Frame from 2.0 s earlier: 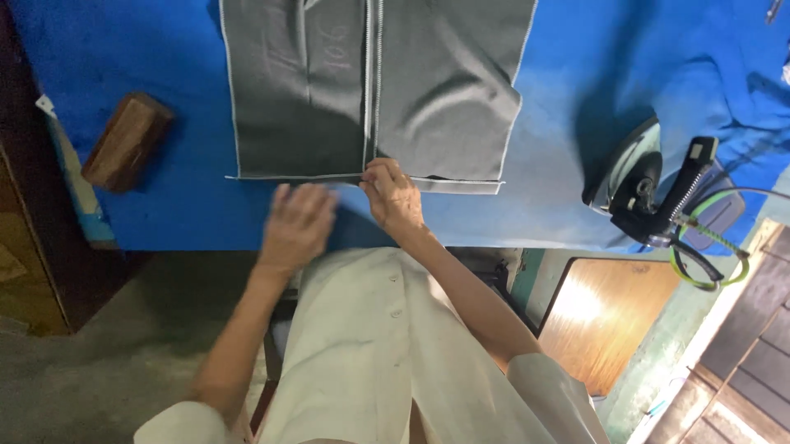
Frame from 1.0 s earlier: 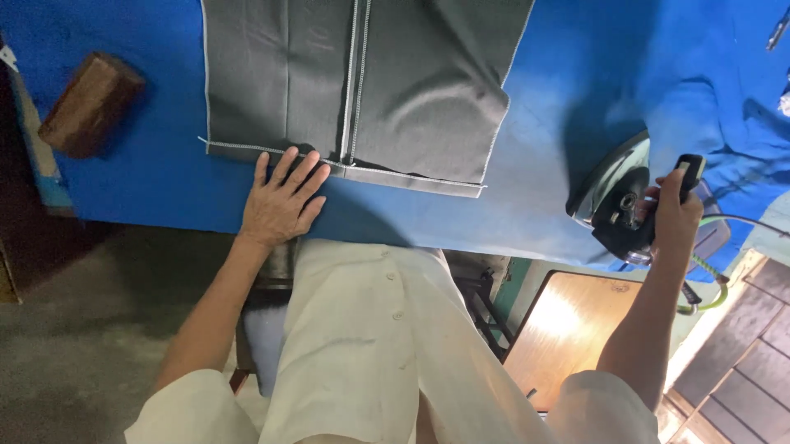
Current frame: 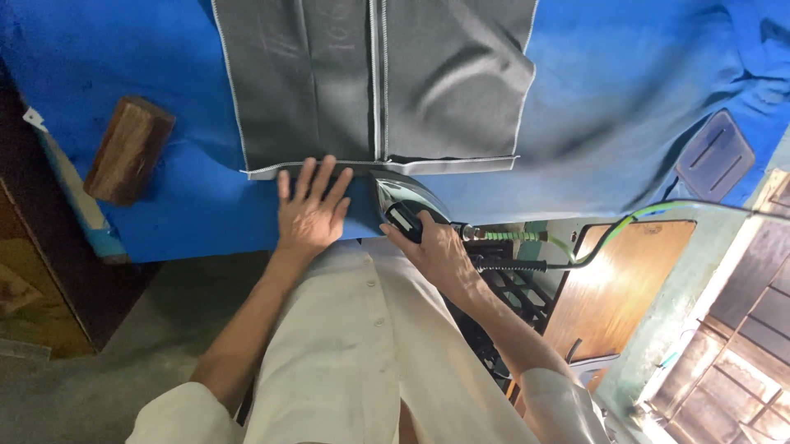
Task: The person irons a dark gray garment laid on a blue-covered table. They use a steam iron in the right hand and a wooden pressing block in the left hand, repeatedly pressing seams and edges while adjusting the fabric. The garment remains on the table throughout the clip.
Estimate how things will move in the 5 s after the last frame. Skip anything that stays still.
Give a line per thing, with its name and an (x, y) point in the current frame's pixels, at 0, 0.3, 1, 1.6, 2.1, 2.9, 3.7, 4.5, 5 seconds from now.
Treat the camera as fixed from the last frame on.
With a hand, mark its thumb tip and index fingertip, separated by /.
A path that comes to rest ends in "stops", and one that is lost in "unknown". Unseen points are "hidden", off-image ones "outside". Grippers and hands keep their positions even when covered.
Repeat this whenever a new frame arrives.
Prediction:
steam iron with black handle: (410, 210) (396, 204) (360, 202) (343, 202) (334, 199) (324, 200) (264, 191) (258, 192) (253, 191)
left hand: (346, 198)/(350, 170) (294, 204)/(294, 175) (262, 201)/(259, 175) (259, 200)/(256, 176) (249, 200)/(243, 179) (244, 201)/(237, 181) (188, 203)/(182, 180) (161, 133)/(107, 101) (154, 132)/(99, 100)
right hand: (385, 236)/(416, 231) (374, 234)/(404, 231) (339, 234)/(374, 231) (319, 237)/(359, 228) (313, 233)/(354, 224) (307, 238)/(348, 227) (229, 229)/(279, 205) (205, 229)/(272, 221) (203, 229)/(271, 221)

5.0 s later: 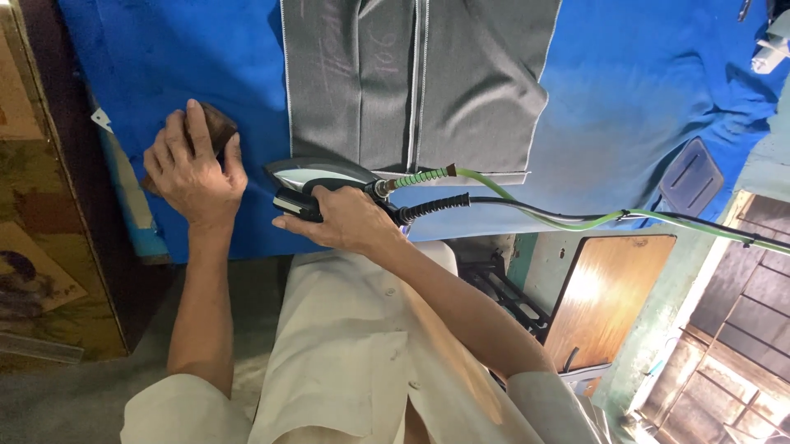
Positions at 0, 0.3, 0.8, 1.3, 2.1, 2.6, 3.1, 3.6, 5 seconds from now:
steam iron with black handle: (323, 189) (322, 188) (321, 188) (366, 205) (421, 221) (384, 208) (370, 205) (335, 202) (419, 209)
wooden pressing block: (191, 148) (190, 151) (192, 151) (256, 182) (191, 178) (191, 178) (191, 178) (189, 180) (295, 190)
left hand: (234, 134)/(190, 103) (234, 133)/(190, 102) (233, 134)/(188, 104) (302, 196)/(297, 153) (331, 198)/(336, 176) (309, 217)/(312, 190) (287, 205)/(291, 184) (254, 183)/(235, 151) (360, 205)/(361, 180)
right hand: (278, 222)/(327, 220) (280, 228)/(318, 211) (282, 228)/(319, 211) (329, 243)/(367, 223) (404, 250)/(430, 247) (358, 236)/(393, 230) (349, 241)/(379, 229) (291, 244)/(330, 222) (387, 240)/(410, 220)

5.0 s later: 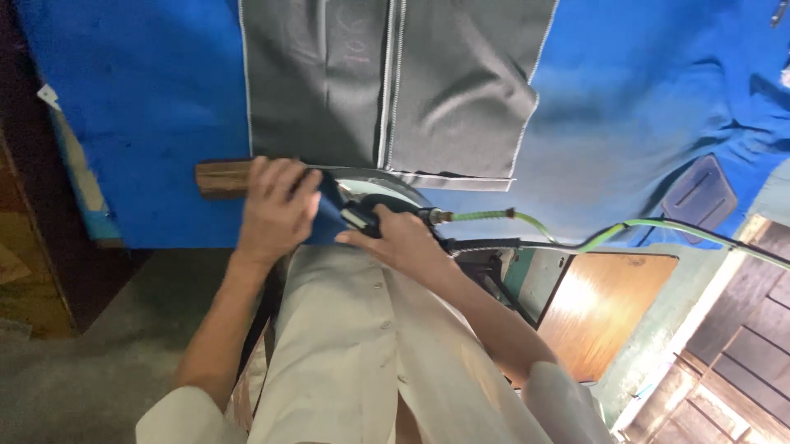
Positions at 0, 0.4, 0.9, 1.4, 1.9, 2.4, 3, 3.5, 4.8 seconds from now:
steam iron with black handle: (380, 210) (392, 218) (513, 223) (498, 210) (475, 207) (458, 209) (467, 209) (446, 212) (598, 225)
wooden pressing block: (249, 179) (288, 182) (330, 186) (330, 186) (330, 186) (328, 187) (266, 172) (266, 172) (428, 193)
left hand: (318, 201)/(319, 175) (315, 195)/(324, 165) (402, 207)/(413, 187) (409, 205)/(416, 192) (398, 200)/(408, 187) (387, 201)/(385, 176) (396, 185)/(374, 156) (373, 179)/(347, 155) (464, 203)/(467, 173)
right hand: (338, 241)/(374, 220) (358, 256)/(392, 234) (498, 253)/(521, 248) (490, 247)/(505, 232) (452, 246)/(471, 219) (434, 248)/(451, 217) (446, 246)/(468, 220) (418, 244)/(444, 229) (598, 217)/(602, 242)

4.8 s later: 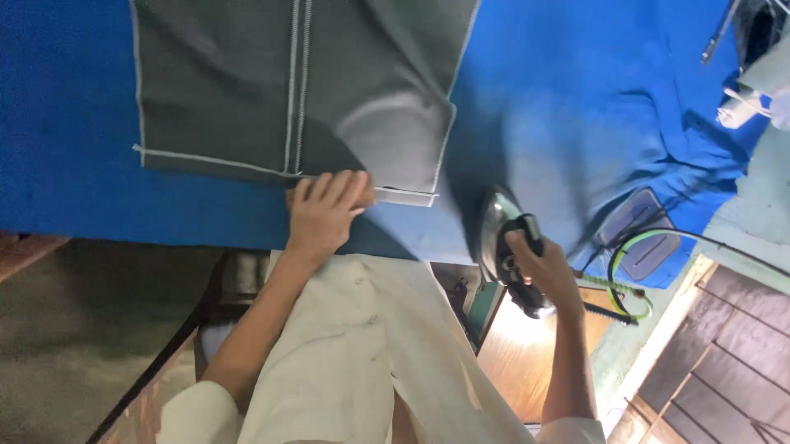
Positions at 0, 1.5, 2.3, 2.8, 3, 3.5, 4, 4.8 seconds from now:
steam iron with black handle: (509, 244) (380, 220) (355, 213) (407, 220) (446, 220) (437, 253) (399, 223) (456, 228)
wooden pressing block: (330, 196) (174, 160) (177, 161) (289, 198) (290, 191) (285, 194) (285, 194) (319, 195)
left hand: (365, 209)/(368, 177) (305, 202)/(317, 187) (229, 163)/(222, 136) (327, 212)/(338, 180) (336, 213)/(341, 182) (371, 186)/(375, 176) (370, 183)/(371, 174) (361, 205)/(366, 174)
right hand: (507, 235)/(514, 262) (349, 248)/(384, 242) (311, 244)/(351, 232) (374, 246)/(408, 245) (423, 249)/(451, 254) (410, 280)/(439, 272) (363, 250)/(396, 250) (430, 253)/(461, 256)

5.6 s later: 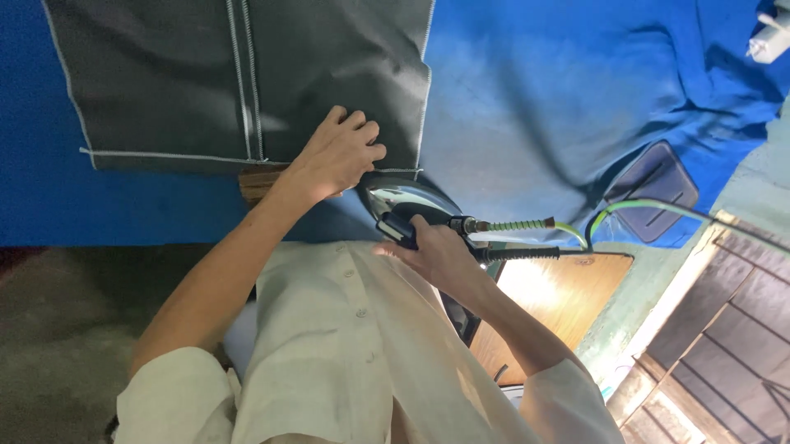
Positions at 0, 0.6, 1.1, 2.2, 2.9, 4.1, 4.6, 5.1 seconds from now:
steam iron with black handle: (410, 212) (407, 198) (517, 212) (442, 213) (431, 205) (440, 196) (546, 184) (548, 174)
wooden pressing block: (284, 185) (309, 190) (311, 185) (306, 185) (261, 182) (308, 190) (320, 170) (320, 170)
left hand: (369, 168)/(368, 158) (337, 200)/(350, 173) (383, 188)/(392, 177) (394, 160)/(390, 158) (346, 177)/(345, 168) (354, 200)/(361, 173) (394, 198)/(397, 180) (388, 211)/(388, 189)
right hand: (383, 254)/(415, 238) (386, 245)/(418, 224) (520, 182)/(520, 217) (418, 254)/(448, 235) (405, 239)/(438, 228) (422, 237)/(447, 224) (565, 145)/(561, 182) (561, 143)/(559, 175)

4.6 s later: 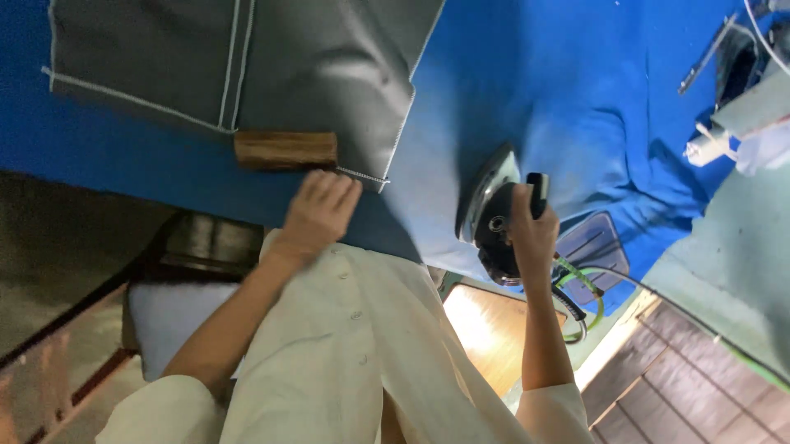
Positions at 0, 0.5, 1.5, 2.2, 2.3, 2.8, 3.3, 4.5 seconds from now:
steam iron with black handle: (496, 216) (500, 208) (391, 218) (559, 283) (575, 287) (580, 268) (578, 270) (201, 155)
wooden pressing block: (286, 150) (286, 150) outside outside stops
left hand: (354, 197)/(361, 181) (345, 208)/(350, 187) outside outside (4, 111)/(13, 99) (336, 148)/(343, 139) (133, 131)/(159, 119) (130, 133)/(154, 119)
right hand: (518, 183)/(510, 217) (514, 181)/(510, 212) (367, 251)/(402, 239) (600, 256)/(573, 285) (618, 256)/(592, 284) (637, 245)/(607, 262) (638, 248)/(606, 263) (161, 196)/(227, 183)

